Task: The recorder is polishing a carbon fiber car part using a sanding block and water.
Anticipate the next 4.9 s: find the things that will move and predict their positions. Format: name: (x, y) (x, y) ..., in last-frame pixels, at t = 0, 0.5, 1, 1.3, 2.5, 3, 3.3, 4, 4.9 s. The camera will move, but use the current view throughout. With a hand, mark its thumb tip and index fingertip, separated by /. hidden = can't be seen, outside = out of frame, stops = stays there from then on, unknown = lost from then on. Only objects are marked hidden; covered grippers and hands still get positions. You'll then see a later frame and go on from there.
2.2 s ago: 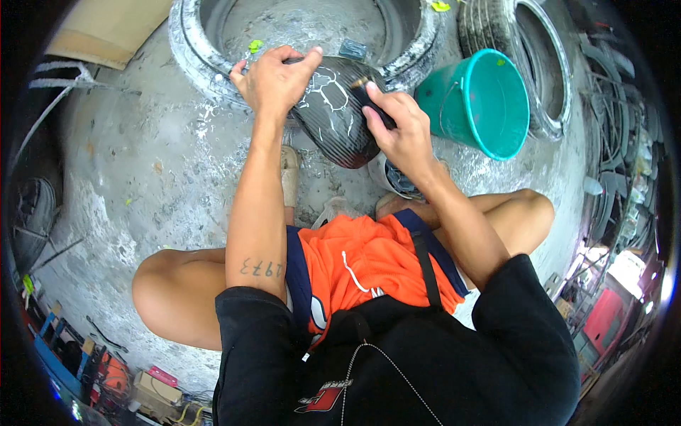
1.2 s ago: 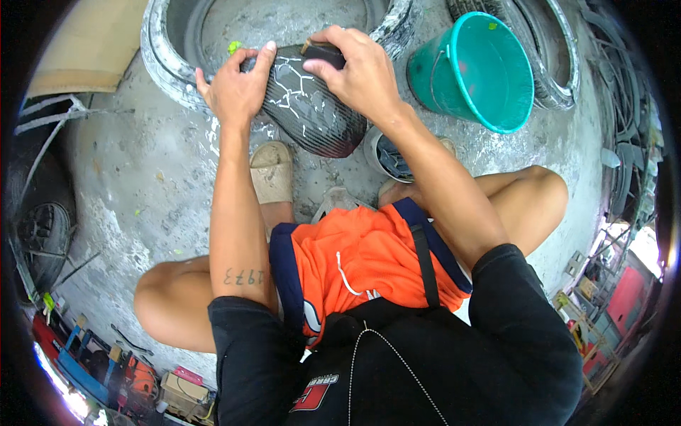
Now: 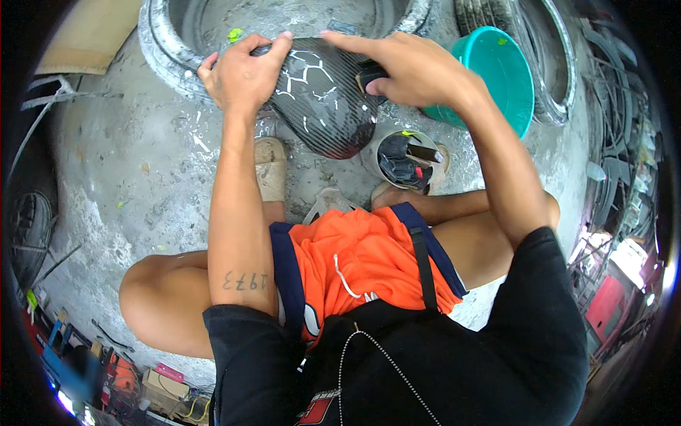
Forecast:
black sanding block: (372, 77) (399, 99) (359, 75) (366, 69) (348, 46) (311, 41) (309, 38) (343, 53) (297, 37)
left hand: (293, 39)/(270, 50) (300, 36)/(276, 48) (303, 37)/(279, 45) (306, 38)/(282, 46) (293, 40)/(277, 44) (276, 45)/(266, 50) (280, 43)/(271, 48) (281, 39)/(273, 43) (273, 43)/(264, 48)
right hand: (375, 80)/(332, 31) (407, 99)/(354, 63) (348, 76)/(346, 51) (354, 66)/(347, 45) (337, 52)/(324, 29) (320, 51)/(302, 30) (318, 52)/(304, 30) (333, 65)/(319, 40) (305, 51)/(293, 29)

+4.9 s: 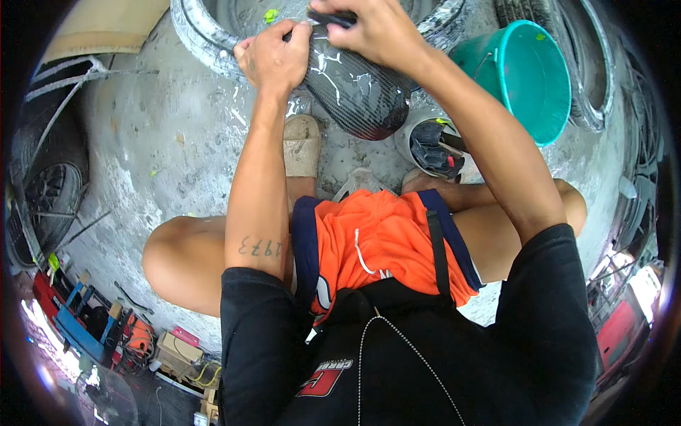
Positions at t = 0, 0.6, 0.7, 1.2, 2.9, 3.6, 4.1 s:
black sanding block: (333, 19) (378, 16) (400, 49) (419, 30) (372, 29) (359, 31) (393, 87)
right hand: (341, 33)/(329, 10) (399, 12)/outside (427, 44)/(360, 16) (423, 49)/(388, 10) (378, 33)/(366, 20) (368, 38)/(353, 26) (382, 81)/(386, 54)

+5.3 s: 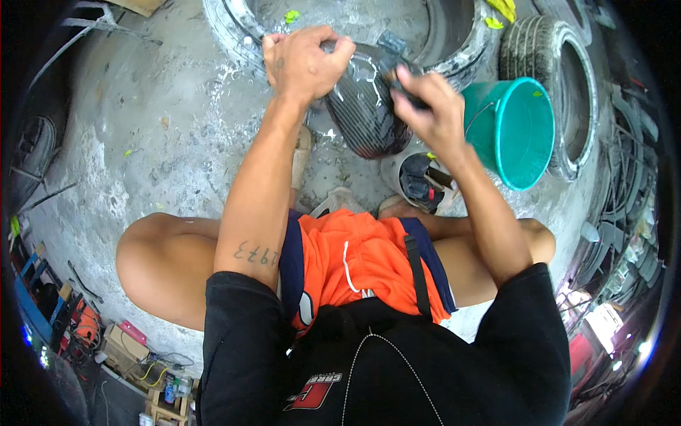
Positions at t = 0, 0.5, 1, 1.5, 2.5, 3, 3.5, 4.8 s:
black carbon fiber mirror cover: (367, 100) (364, 98) (354, 101) (358, 98) (344, 100) (353, 99) (356, 102) (372, 99)
black sanding block: (408, 92) (369, 34) (383, 59) (401, 53) (381, 64) (404, 83) (362, 32) hidden
left hand: (344, 38)/(330, 35) (338, 34)/(323, 36) (324, 38)/(314, 40) (325, 36)/(320, 41) (311, 37)/(306, 36) (323, 34)/(314, 36) (322, 36)/(313, 39) (371, 70)/(375, 41)
right hand: (391, 85)/(393, 61) (371, 51)/(365, 23) (378, 64)/(362, 40) (397, 61)/(388, 41) (380, 72)/(367, 47) (394, 87)/(384, 62) (367, 51)/(361, 32) (561, 82)/(569, 71)

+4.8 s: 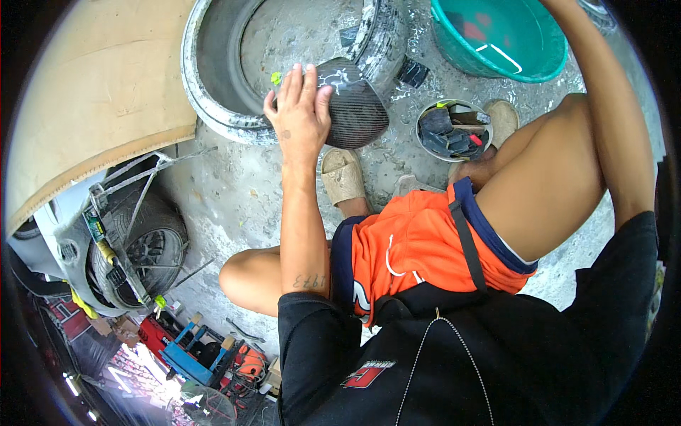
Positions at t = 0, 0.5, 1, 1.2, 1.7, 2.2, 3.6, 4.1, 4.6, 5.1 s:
black sanding block: hidden hidden hidden (495, 39) (444, 54) (370, 85) (328, 44) (328, 67) (347, 107) hidden
left hand: (327, 87)/(310, 66) (348, 116)/(332, 90) (337, 136)/(339, 107) (335, 132)/(322, 89) (334, 108)/(337, 79) (295, 86)/(278, 80) (304, 85)/(293, 86) (305, 79)/(295, 90) (297, 82)/(291, 94) (290, 78)/(285, 90)

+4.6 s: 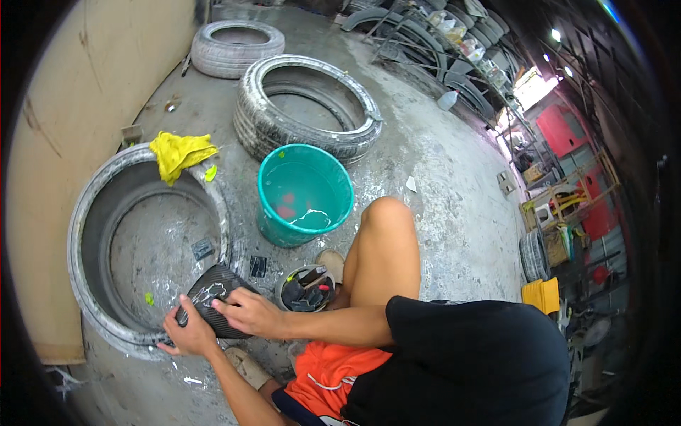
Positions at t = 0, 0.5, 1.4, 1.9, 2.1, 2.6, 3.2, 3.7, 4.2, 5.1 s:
black carbon fiber mirror cover: (218, 298) (221, 299) (229, 307) (233, 304) (240, 293) (230, 307) (231, 296) (227, 300) (227, 299) (225, 304)
black sanding block: (232, 304) hidden hidden (222, 272) (249, 252) (202, 286) (229, 253) (205, 262) (208, 255) (241, 300)
left hand: (179, 294)/(175, 307) (172, 291)/(167, 304) (179, 302)/(173, 309) (189, 296)/(189, 300) (192, 290)/(190, 292) (184, 299)/(181, 300) (184, 296)/(183, 297) (182, 299)/(181, 298) (185, 285)/(180, 296) (187, 288)/(183, 298)
right hand: (221, 313)/(204, 296) (194, 303)/(180, 285) (196, 296)/(180, 289) (225, 270)/(208, 271) (238, 256)/(222, 255) (207, 286)/(191, 282) (222, 264)/(205, 260) (208, 269)/(194, 265) (211, 263)/(198, 256) (231, 296)/(219, 286)

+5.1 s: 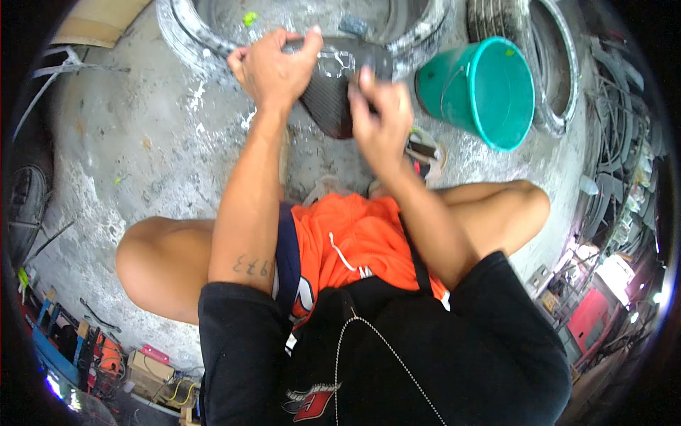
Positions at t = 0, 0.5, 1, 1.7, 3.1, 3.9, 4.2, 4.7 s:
black sanding block: (365, 96) (358, 97) (367, 22) (365, 63) (386, 154) (507, 82) (479, 93) hidden
left hand: (321, 32)/(300, 38) (321, 29)/(298, 34) (318, 23)/(297, 29) (313, 22)/(298, 32) (309, 22)/(290, 26) (304, 18)/(283, 23) stops
right hand: (358, 82)/(363, 62) (348, 88)/(352, 69) (355, 28)/(357, 16) (353, 60)/(355, 42) (396, 155)/(369, 86) (492, 87)/(488, 65) (475, 99)/(470, 86) (412, 37)/(389, 8)

